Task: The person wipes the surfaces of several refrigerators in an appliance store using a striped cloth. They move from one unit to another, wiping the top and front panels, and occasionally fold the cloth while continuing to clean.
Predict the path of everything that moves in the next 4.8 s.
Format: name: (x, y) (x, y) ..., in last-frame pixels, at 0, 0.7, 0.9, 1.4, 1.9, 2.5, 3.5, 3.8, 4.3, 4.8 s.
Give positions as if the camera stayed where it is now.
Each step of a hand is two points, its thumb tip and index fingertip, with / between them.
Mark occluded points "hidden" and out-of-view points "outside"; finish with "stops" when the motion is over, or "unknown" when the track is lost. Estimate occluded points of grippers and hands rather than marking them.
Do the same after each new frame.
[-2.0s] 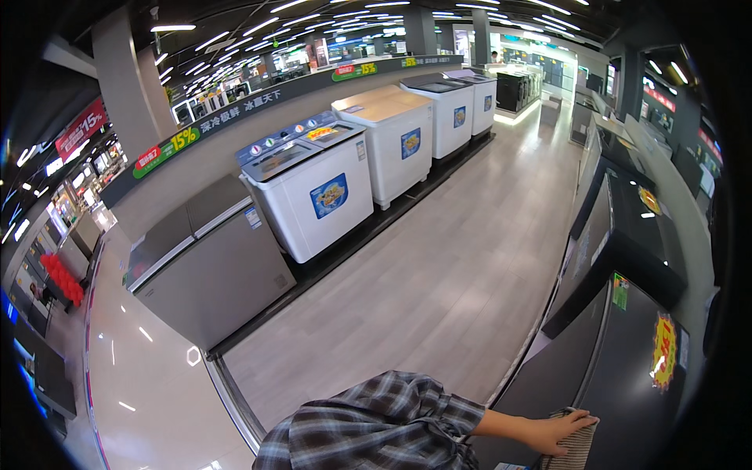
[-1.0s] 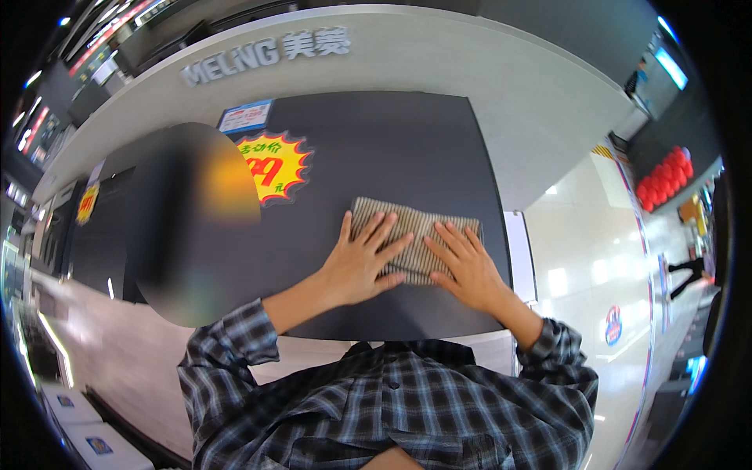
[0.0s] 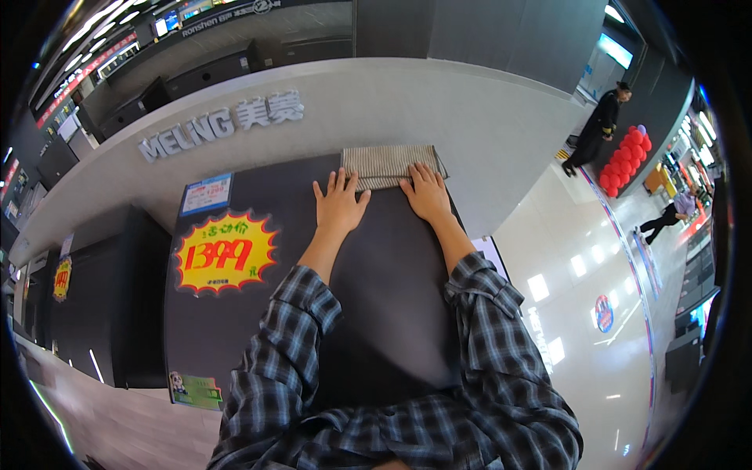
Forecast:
striped beige cloth: (391, 166) (327, 169) (328, 171) (319, 175) (319, 222) (328, 351) (288, 207) (280, 188) (283, 174) (371, 165)
left hand: (366, 193)/(352, 171) (304, 184)/(278, 184) (309, 188)/(285, 170) (317, 198)/(301, 183) (320, 253)/(302, 234) (335, 405)/(318, 384) (277, 237)/(266, 220) (266, 213)/(257, 199) (280, 191)/(262, 181) (381, 199)/(364, 177)
right hand: (402, 180)/(412, 166) (348, 199)/(348, 180) (344, 201)/(346, 181) (340, 204)/(346, 185) (350, 263)/(352, 239) (377, 403)/(371, 377) (313, 238)/(315, 219) (298, 217)/(302, 196) (303, 197)/(306, 179) (398, 182)/(399, 169)

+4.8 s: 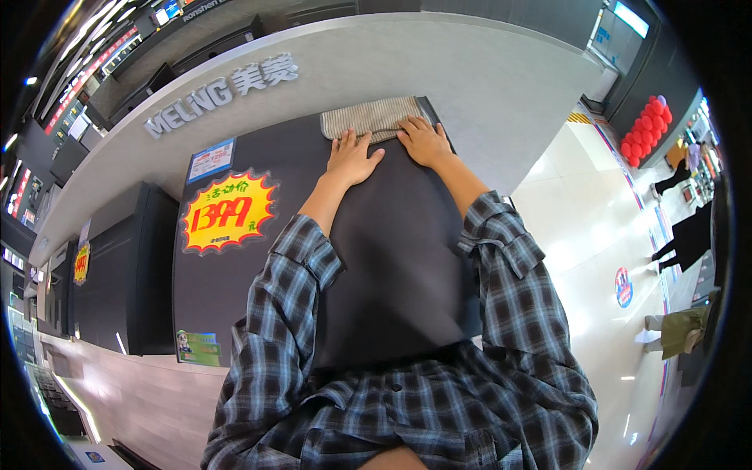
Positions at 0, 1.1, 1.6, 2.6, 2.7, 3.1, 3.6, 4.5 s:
striped beige cloth: (372, 120) (378, 325) (254, 321) (254, 307) (254, 307) (254, 307) (248, 304) (244, 191)
left hand: (381, 152)/(365, 131) (368, 347)/(342, 343) (232, 331)/(215, 337) unknown
right hand: (398, 134)/(401, 122) (402, 352)/(415, 330) (258, 341)/(259, 327) (272, 208)/(291, 182) (272, 208)/(289, 182) (269, 208)/(281, 182) (238, 339)/(246, 321) (241, 219)/(247, 192)

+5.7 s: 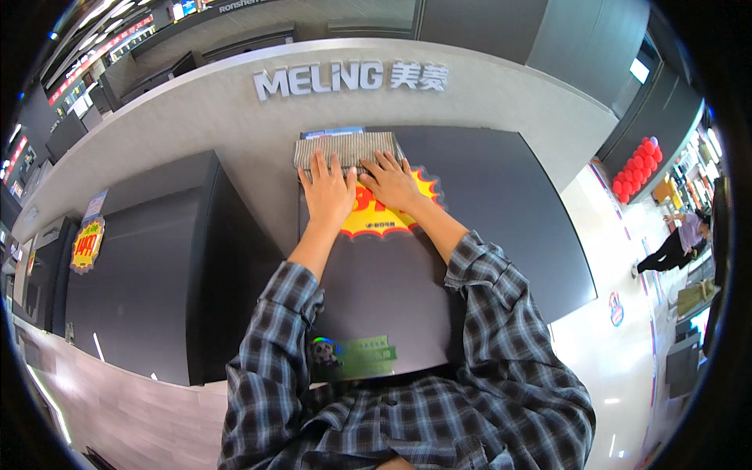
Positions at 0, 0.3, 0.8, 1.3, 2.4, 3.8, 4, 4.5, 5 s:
striped beige cloth: (347, 152) (357, 175) (362, 211) (355, 271) (282, 354) (101, 367) (91, 364) (88, 380) (72, 382)
left hand: (352, 171)/(331, 154) (361, 170)/(350, 174) (376, 233)/(361, 225) (370, 325)/(356, 296) (237, 384)/(240, 376) (77, 388)/(73, 386) (67, 381)/(65, 381) (70, 398)/(68, 397) (58, 397)/(56, 396)
right hand: (361, 179)/(364, 159) (375, 209)/(375, 186) (388, 255)/(387, 227) (389, 331)/(387, 302) (298, 385)/(296, 379) (77, 341)/(73, 334) (73, 338)/(70, 332) (66, 357)/(67, 357) (55, 362)/(55, 360)

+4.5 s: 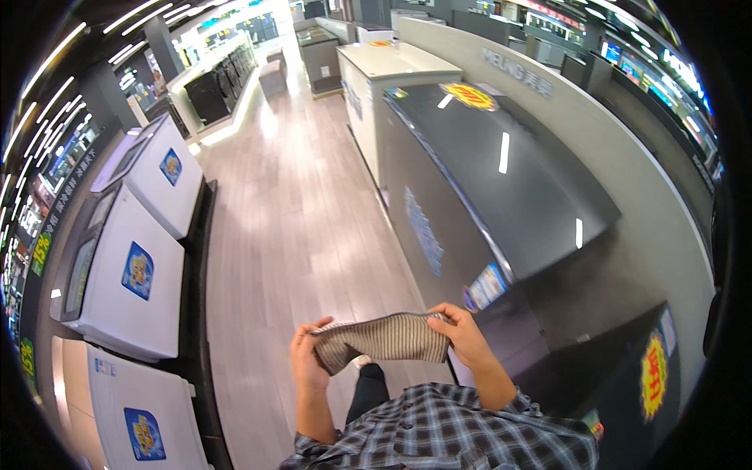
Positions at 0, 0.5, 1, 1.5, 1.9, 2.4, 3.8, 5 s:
striped beige cloth: (382, 338) (304, 228) (302, 151) (297, 105) (289, 84) (294, 72) (292, 57) (294, 26)
left hand: (317, 334)/(318, 329) (265, 232)/(265, 228) (272, 173)/(272, 170) (272, 119)/(273, 115) (271, 96)/(273, 93) (282, 81)/(282, 79) (281, 59)/(282, 59) (287, 30)/(288, 27)
right hand: (427, 322)/(424, 318) (342, 218)/(345, 214) (325, 136)/(323, 134) (321, 97)/(317, 94) (308, 75)/(305, 74) (307, 66)/(306, 64) (302, 52)/(303, 52) (300, 29)/(300, 28)

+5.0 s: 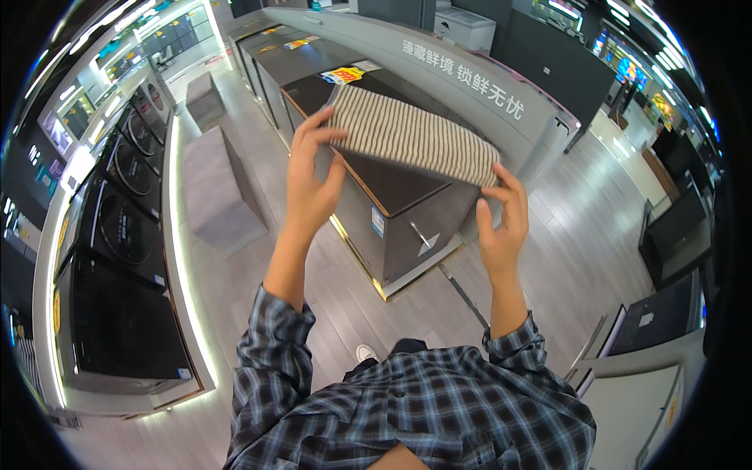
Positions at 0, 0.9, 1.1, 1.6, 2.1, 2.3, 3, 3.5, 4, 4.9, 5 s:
striped beige cloth: (411, 136) (396, 180) (398, 186) (386, 193) (407, 181) (428, 171) (468, 148) (468, 142) (453, 126) hidden hidden
left hand: (336, 161)/(345, 136) (398, 171)/(400, 151) (398, 186)/(405, 167) (369, 205)/(387, 188) (391, 185)/(408, 174) (414, 174)/(429, 164) unknown
right hand: (486, 203)/(489, 192) (397, 195)/(416, 181) (394, 199)/(411, 185) (377, 207)/(399, 195) (405, 192)/(431, 188) (427, 180)/(450, 178) (467, 152)/(487, 152) (467, 145)/(487, 147) (454, 129)/(473, 131) unknown

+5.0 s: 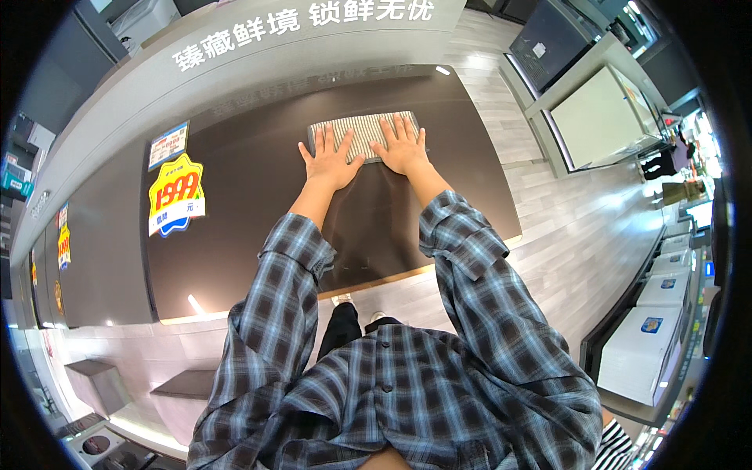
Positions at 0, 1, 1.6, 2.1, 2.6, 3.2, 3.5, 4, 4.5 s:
striped beige cloth: hidden (359, 219) (347, 232) (279, 247) (218, 258) (203, 258) (203, 256) (203, 259) (202, 247)

